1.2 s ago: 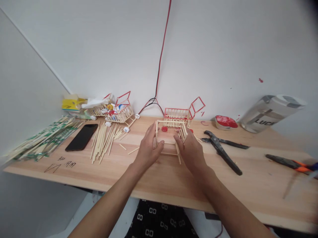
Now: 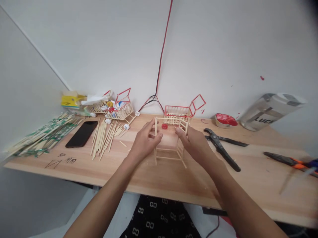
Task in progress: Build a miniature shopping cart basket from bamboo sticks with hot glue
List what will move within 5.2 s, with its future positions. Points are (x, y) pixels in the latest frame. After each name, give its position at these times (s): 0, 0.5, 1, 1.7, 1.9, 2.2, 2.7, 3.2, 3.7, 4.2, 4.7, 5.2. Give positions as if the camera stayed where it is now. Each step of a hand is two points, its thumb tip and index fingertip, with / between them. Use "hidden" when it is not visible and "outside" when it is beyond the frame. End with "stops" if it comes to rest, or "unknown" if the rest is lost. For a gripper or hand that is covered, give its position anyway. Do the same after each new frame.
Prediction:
unpainted bamboo basket frame: (170, 139) (170, 145) (172, 146) (169, 145) (168, 145) (169, 145) (169, 142) (171, 143) (178, 137) (178, 142) (183, 157) (182, 150)
left hand: (161, 134)/(161, 121) (164, 132)/(157, 141) (165, 129)/(158, 143) (161, 130)/(156, 140) (160, 129)/(156, 139) (160, 128)/(158, 131) (160, 127)/(159, 127) (160, 127)/(162, 132) (160, 135)/(161, 133) (163, 139)/(162, 141) (159, 135)/(160, 137) (159, 136)/(160, 136)
right hand: (177, 128)/(176, 131) (176, 126)/(177, 143) (177, 127)/(181, 145) (177, 130)/(176, 141) (177, 130)/(177, 143) (178, 130)/(175, 140) (180, 128)/(175, 136) (181, 128)/(176, 136) (189, 125)/(182, 132) (186, 127)/(180, 136) (181, 134)/(177, 143) (185, 132)/(181, 139)

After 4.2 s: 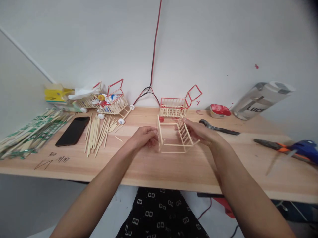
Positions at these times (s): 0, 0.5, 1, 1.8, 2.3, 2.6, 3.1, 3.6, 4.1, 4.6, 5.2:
unpainted bamboo basket frame: (174, 134) (180, 149) (178, 142) (175, 139) (167, 129) (165, 126) stops
left hand: (159, 133)/(159, 134) (155, 128)/(156, 130) (156, 129)/(157, 129) (154, 132)/(154, 128) (151, 118)/(151, 112) (155, 123)/(149, 106) (155, 128)/(156, 107) (155, 128)/(154, 107) (155, 132)/(156, 127) (152, 132)/(155, 131) (152, 134)/(156, 132)
right hand: (182, 119)/(177, 128) (178, 126)/(174, 136) (182, 124)/(178, 131) (180, 124)/(179, 133) unknown

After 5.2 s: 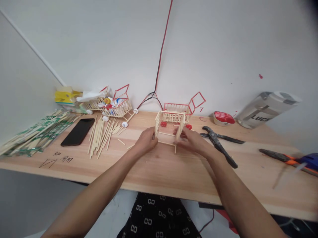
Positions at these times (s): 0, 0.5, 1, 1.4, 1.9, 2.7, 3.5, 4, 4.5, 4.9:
left hand: (155, 138)/(159, 137) (154, 139)/(158, 137) (154, 139)/(159, 137) (156, 140)/(159, 132) (158, 136)/(157, 113) (160, 135)/(161, 115) (161, 135)/(158, 112) stops

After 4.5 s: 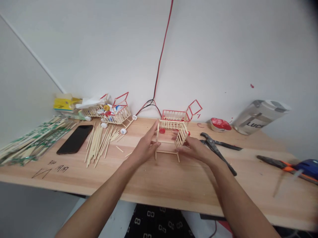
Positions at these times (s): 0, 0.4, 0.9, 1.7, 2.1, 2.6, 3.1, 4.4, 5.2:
left hand: (160, 143)/(158, 120) (160, 143)/(159, 120) (160, 144)/(159, 120) (162, 144)/(156, 118) (161, 139)/(153, 116) (158, 135)/(156, 118) (156, 134)/(159, 120) (159, 136)/(158, 121) (160, 136)/(160, 121)
right hand: (176, 149)/(172, 138) (175, 149)/(173, 139) (176, 149)/(172, 137) (176, 150)/(172, 135) (178, 148)/(175, 131) (181, 141)/(177, 126) (179, 141)/(176, 130) stops

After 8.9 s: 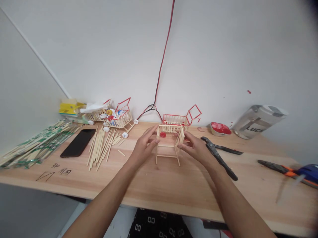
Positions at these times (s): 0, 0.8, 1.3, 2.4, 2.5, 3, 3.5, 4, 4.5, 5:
short bamboo stick: hidden (135, 155) (139, 155) (166, 135) (165, 135) (166, 136) (166, 135) (167, 135) (167, 136) (187, 116)
left hand: (159, 139)/(159, 125) (124, 140)/(126, 138) (129, 157)/(133, 159) (149, 138)/(153, 131) (151, 138)/(156, 132) (155, 139)/(160, 134) stops
right hand: (178, 144)/(176, 132) (209, 127)/(198, 125) (210, 127)/(198, 126) (172, 134)/(177, 137) (172, 134)/(176, 138) (171, 134)/(174, 139) (171, 136)/(174, 139) (172, 136)/(174, 139) (172, 137)/(173, 140) (190, 122)/(189, 125)

